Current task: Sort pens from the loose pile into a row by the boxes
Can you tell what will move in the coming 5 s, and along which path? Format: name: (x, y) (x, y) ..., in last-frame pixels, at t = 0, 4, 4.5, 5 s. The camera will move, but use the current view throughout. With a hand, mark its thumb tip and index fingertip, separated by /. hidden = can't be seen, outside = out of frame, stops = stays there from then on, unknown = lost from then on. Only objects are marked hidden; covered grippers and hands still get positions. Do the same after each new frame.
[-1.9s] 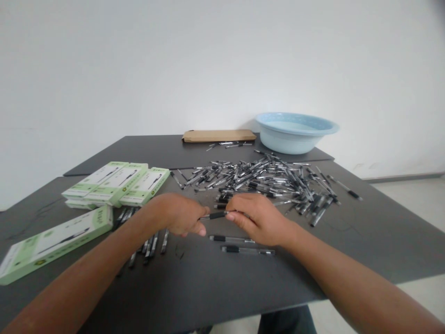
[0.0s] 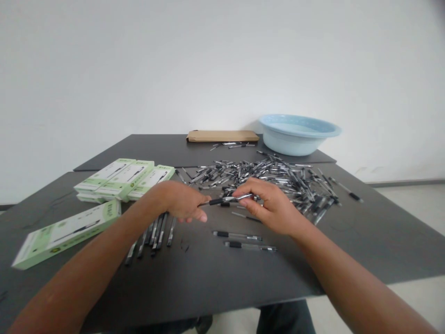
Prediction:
clear pen with black grip: (217, 201) hidden (176, 230) (176, 230)
left hand: (204, 219)/(210, 203) (205, 222)/(208, 181) (200, 226)/(207, 185) (201, 214)/(204, 182)

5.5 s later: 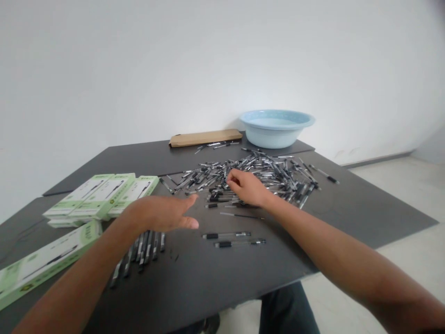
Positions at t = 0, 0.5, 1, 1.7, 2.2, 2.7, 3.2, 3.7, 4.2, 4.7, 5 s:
clear pen with black grip: (227, 235) (222, 235) (220, 218) (222, 200) (220, 200) (210, 205) (202, 205) (200, 207) (198, 208) (196, 209) (195, 205)
thin pen ink refill: hidden hidden hidden hidden hidden hidden hidden (227, 200) (250, 178) (237, 184) (236, 183)
left hand: (195, 223)/(194, 194) (199, 229)/(200, 200) (198, 227)/(198, 200) (208, 224)/(205, 193) (220, 219)/(220, 199) (205, 218)/(207, 191) (199, 218)/(202, 190) (197, 221)/(203, 194) unknown
right hand: (230, 182)/(230, 185) (224, 236)/(225, 223) (223, 218)/(226, 215) (217, 203)/(223, 197) (212, 209)/(218, 204) (224, 205)/(217, 200) (236, 214)/(238, 213) (235, 202)/(231, 199) (240, 174)/(237, 176) (240, 175)/(238, 182) (239, 176)/(238, 182)

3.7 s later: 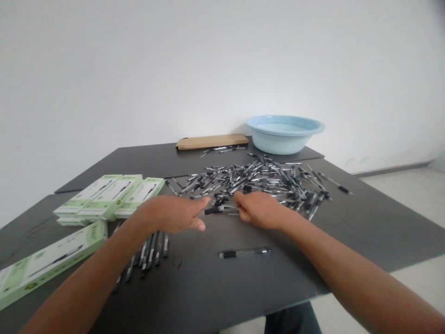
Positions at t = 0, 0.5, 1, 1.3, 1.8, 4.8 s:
thin pen ink refill: (233, 207) (258, 186) (245, 191) (244, 190) (240, 192) (234, 198)
right hand: (241, 210)/(237, 206) (248, 181)/(244, 182) (248, 182)/(245, 189) (247, 184)/(245, 189) (245, 188)/(243, 192) (235, 211)/(227, 199)

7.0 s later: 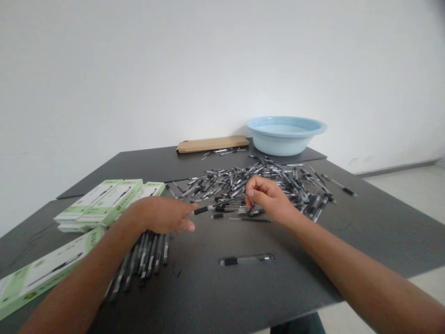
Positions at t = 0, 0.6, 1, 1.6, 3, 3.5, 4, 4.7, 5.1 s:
right hand: (246, 191)/(250, 197) (244, 192)/(249, 201) (243, 195)/(247, 205) (243, 200)/(246, 202) (242, 202)/(240, 203) (243, 204)/(244, 205) (242, 204)/(245, 209) stops

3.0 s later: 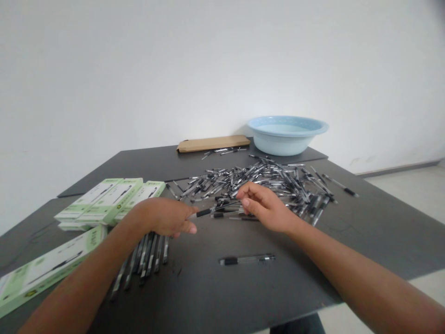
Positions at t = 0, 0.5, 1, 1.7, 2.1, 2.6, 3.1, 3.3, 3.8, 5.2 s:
right hand: (242, 202)/(241, 203) (243, 204)/(245, 205) (242, 204)/(245, 209) (242, 204)/(246, 211) (241, 203)/(247, 211) (241, 205)/(246, 212) (242, 208)/(243, 208) (242, 208)/(244, 210) stops

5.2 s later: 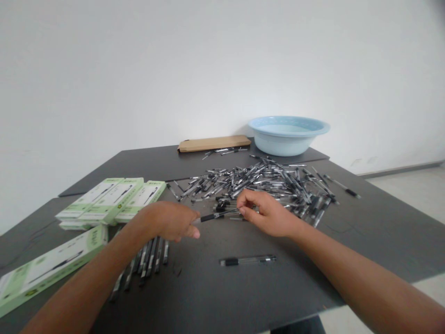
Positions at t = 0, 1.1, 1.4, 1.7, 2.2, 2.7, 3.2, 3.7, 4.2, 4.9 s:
right hand: (242, 211)/(243, 213) (240, 214)/(239, 211) (240, 213)/(242, 216) (240, 213)/(239, 212) (241, 213)/(241, 214) (239, 216)/(239, 213) (240, 214)/(240, 216) (240, 214)/(241, 219) (237, 216)/(238, 222) (238, 220)/(238, 221)

